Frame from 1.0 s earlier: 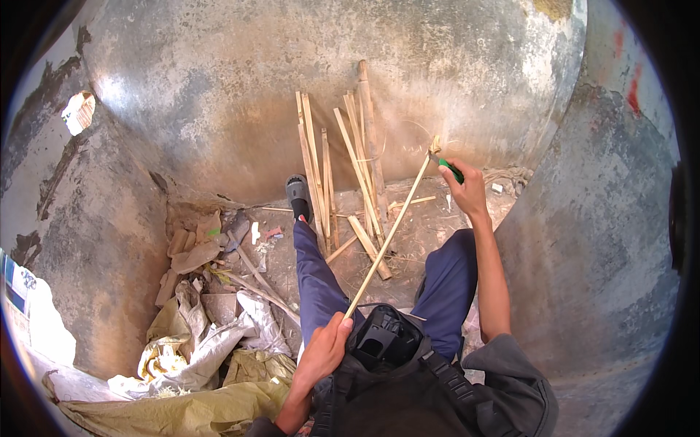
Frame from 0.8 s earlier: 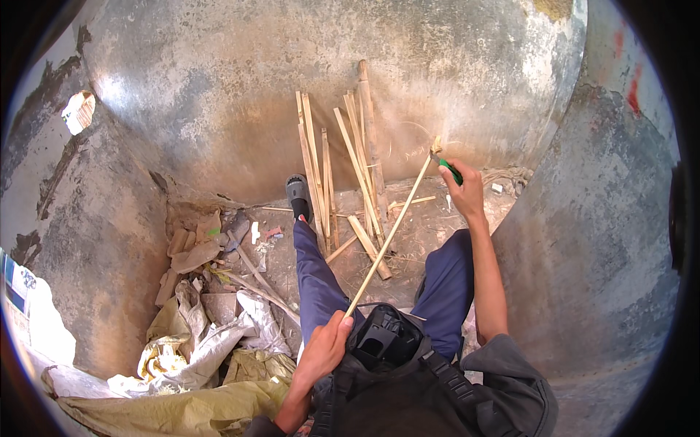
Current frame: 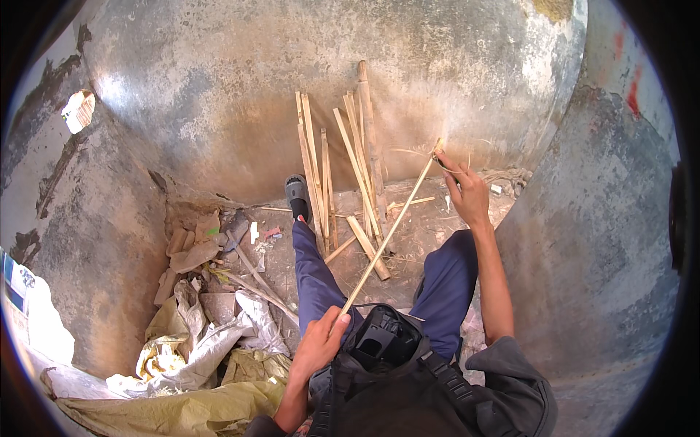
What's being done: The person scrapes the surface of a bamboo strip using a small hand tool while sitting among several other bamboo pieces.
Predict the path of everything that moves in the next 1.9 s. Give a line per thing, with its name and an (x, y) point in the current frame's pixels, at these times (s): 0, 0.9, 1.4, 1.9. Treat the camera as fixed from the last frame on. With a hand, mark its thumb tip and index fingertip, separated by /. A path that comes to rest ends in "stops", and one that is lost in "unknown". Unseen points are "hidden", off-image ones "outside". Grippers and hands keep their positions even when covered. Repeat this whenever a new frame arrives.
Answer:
long flat bamboo strip: (372, 263) (362, 273) (333, 275) (343, 272)
green-handled knife: (450, 169) (455, 169) (437, 179) (417, 189)
left hand: (345, 316)/(342, 320) (349, 315)/(337, 312) (327, 310)/(316, 313) (332, 308)/(330, 315)
right hand: (448, 175)/(441, 153) (452, 172)/(449, 151) (426, 200)/(432, 202) (417, 195)/(414, 197)

